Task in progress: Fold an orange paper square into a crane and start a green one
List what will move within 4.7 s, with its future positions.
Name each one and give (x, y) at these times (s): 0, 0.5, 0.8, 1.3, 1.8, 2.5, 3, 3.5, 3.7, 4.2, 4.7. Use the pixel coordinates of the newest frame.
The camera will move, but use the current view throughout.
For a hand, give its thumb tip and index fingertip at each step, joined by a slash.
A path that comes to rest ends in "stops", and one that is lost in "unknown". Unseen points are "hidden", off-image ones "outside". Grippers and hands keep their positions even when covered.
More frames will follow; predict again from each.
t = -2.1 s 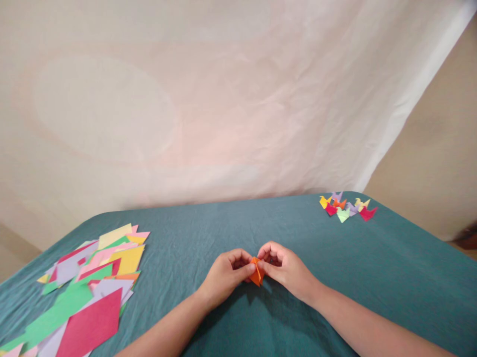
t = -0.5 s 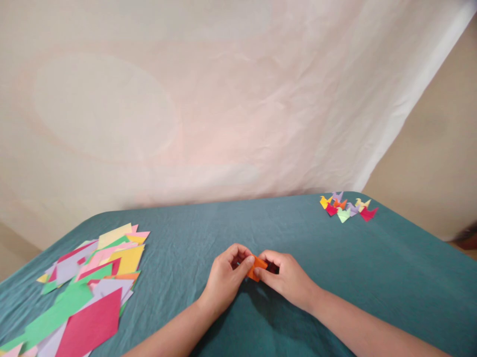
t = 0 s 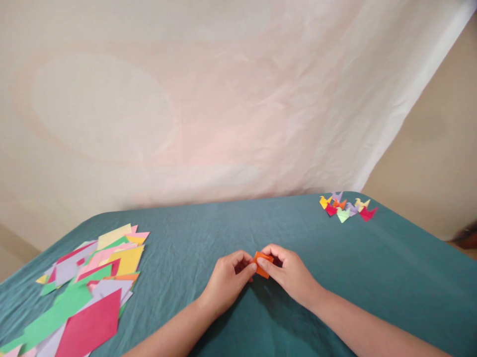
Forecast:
folded orange origami paper: (263, 265) (260, 261) (259, 263) (261, 266) (256, 261) (253, 261) (254, 264) (259, 268) stops
left hand: (256, 265)/(258, 272) (259, 267)/(256, 277) (260, 272)/(256, 281) (262, 278)/(259, 287) (257, 264)/(257, 262) (256, 264)/(257, 267) (258, 266)/(256, 270) (262, 266)/(259, 273) (259, 261)/(258, 270) (261, 266)/(256, 276) (258, 260)/(259, 272)
right hand: (261, 260)/(260, 266) (259, 260)/(260, 263) (258, 263)/(260, 266) (261, 255)/(262, 265) (257, 265)/(262, 274) (257, 272)/(265, 276) (259, 264)/(264, 265) (262, 258)/(264, 265) (262, 257)/(262, 264) (263, 255)/(260, 261) (260, 259)/(259, 264)

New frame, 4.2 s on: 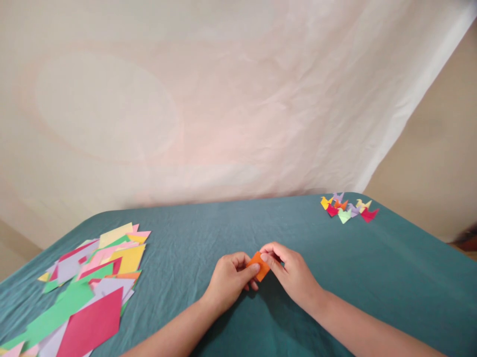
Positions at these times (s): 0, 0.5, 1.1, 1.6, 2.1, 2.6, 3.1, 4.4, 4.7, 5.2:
folded orange origami paper: (260, 266) (260, 267) (255, 265) (254, 265) (253, 263) (255, 279) (260, 283) (262, 282) (266, 290) (266, 292)
left hand: (262, 266)/(258, 276) (260, 260)/(260, 272) (259, 270)/(257, 272) (251, 254)/(251, 263) (256, 262)/(254, 258) (250, 279)/(257, 262) (253, 282)/(265, 275) (257, 290)/(259, 296) (258, 297)/(258, 305) (259, 299)/(261, 303)
right hand: (265, 255)/(261, 261) (262, 259)/(260, 264) (263, 259)/(262, 268) (262, 261)/(263, 271) (263, 257)/(266, 268) (270, 262)/(268, 267) (280, 285)/(270, 286) (275, 284)/(272, 292) (278, 293)/(277, 305) (276, 296)/(278, 304)

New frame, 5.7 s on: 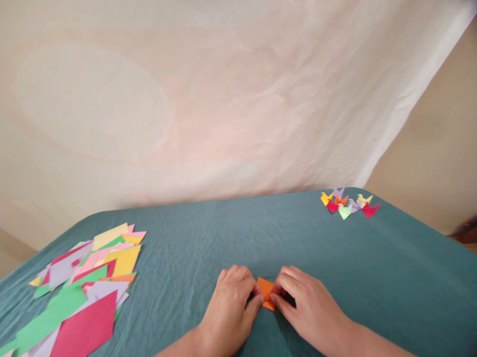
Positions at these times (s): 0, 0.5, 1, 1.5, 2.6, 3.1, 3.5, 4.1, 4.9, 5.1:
left hand: (260, 294)/(260, 303) (260, 291)/(259, 300) (259, 291)/(259, 300) (259, 291)/(258, 300) (253, 290)/(254, 299) (255, 295)/(255, 302) (255, 293)/(254, 300) (259, 314)/(266, 312) (250, 326)/(268, 305) (251, 325)/(269, 308)
right hand: (279, 294)/(280, 300) (292, 317)/(274, 305) (291, 318)/(272, 304) (292, 319)/(273, 304) (293, 321)/(273, 306) (294, 325)/(274, 305) (291, 326)/(266, 303) (292, 324)/(268, 300) (301, 326)/(271, 298) (303, 324)/(275, 297)

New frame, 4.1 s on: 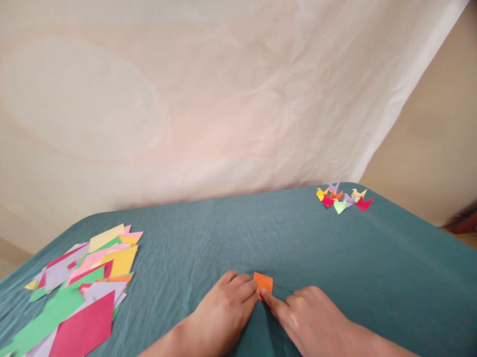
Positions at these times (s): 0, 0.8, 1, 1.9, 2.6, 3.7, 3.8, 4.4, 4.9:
left hand: (255, 308)/(262, 306) (245, 320)/(264, 299) (246, 319)/(264, 302) (241, 313)/(264, 303) (256, 299)/(261, 282) (261, 303)/(272, 303) (261, 303)/(272, 302) (266, 304)/(271, 305) (264, 300)/(268, 305)
right hand: (287, 316)/(264, 295) (296, 318)/(267, 293) (298, 316)/(271, 291) (282, 317)/(263, 296) (274, 291)/(268, 292) (270, 279)/(265, 278) (269, 279)/(264, 275) (269, 282)/(262, 271) (282, 295)/(285, 308)

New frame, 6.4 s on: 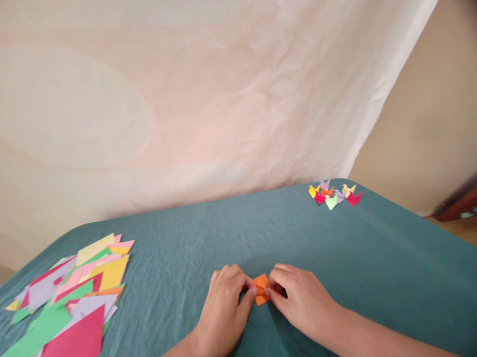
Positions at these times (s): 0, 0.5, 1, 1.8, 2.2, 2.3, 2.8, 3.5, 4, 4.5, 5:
left hand: (254, 287)/(255, 296) (253, 286)/(254, 294) (253, 294)/(255, 298) (254, 287)/(254, 297) (255, 288)/(254, 297) (255, 290)/(254, 295) (255, 291)/(260, 295) (253, 324)/(266, 300) (245, 327)/(268, 298) (259, 291)/(264, 298) (261, 294)/(263, 292)
right hand: (274, 288)/(276, 296) (273, 289)/(276, 296) (272, 294)/(274, 298) (274, 289)/(277, 297) (274, 289)/(278, 296) (274, 290)/(278, 295) (272, 290)/(264, 295) (289, 320)/(268, 299) (292, 321)/(272, 302) (276, 292)/(275, 296) (276, 294)/(275, 298)

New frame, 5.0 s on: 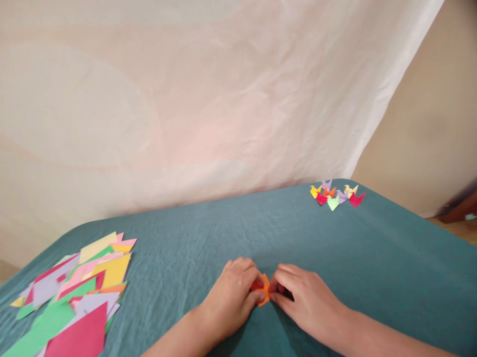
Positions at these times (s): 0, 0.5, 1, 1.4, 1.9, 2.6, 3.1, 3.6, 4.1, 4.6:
folded orange origami paper: (262, 290) (260, 290) (261, 289) (262, 289) (261, 289) (261, 291) (261, 292) (261, 291) (260, 288) (257, 280)
left hand: (261, 295)/(263, 293) (260, 299)/(260, 289) (262, 294)/(259, 290) (259, 286)/(258, 288) (259, 291)/(259, 288) (249, 294)/(256, 287) (249, 284)/(252, 277) (256, 278)/(254, 273) (263, 288)/(258, 280) (255, 285)/(257, 276)
right hand: (276, 295)/(275, 299) (278, 291)/(276, 298) (274, 289)/(275, 294) (274, 288)/(275, 294) (267, 290)/(276, 293) (279, 293)/(275, 289) (275, 274)/(274, 281) (274, 274)/(271, 280) (275, 275)/(271, 278) (268, 277)/(269, 281)

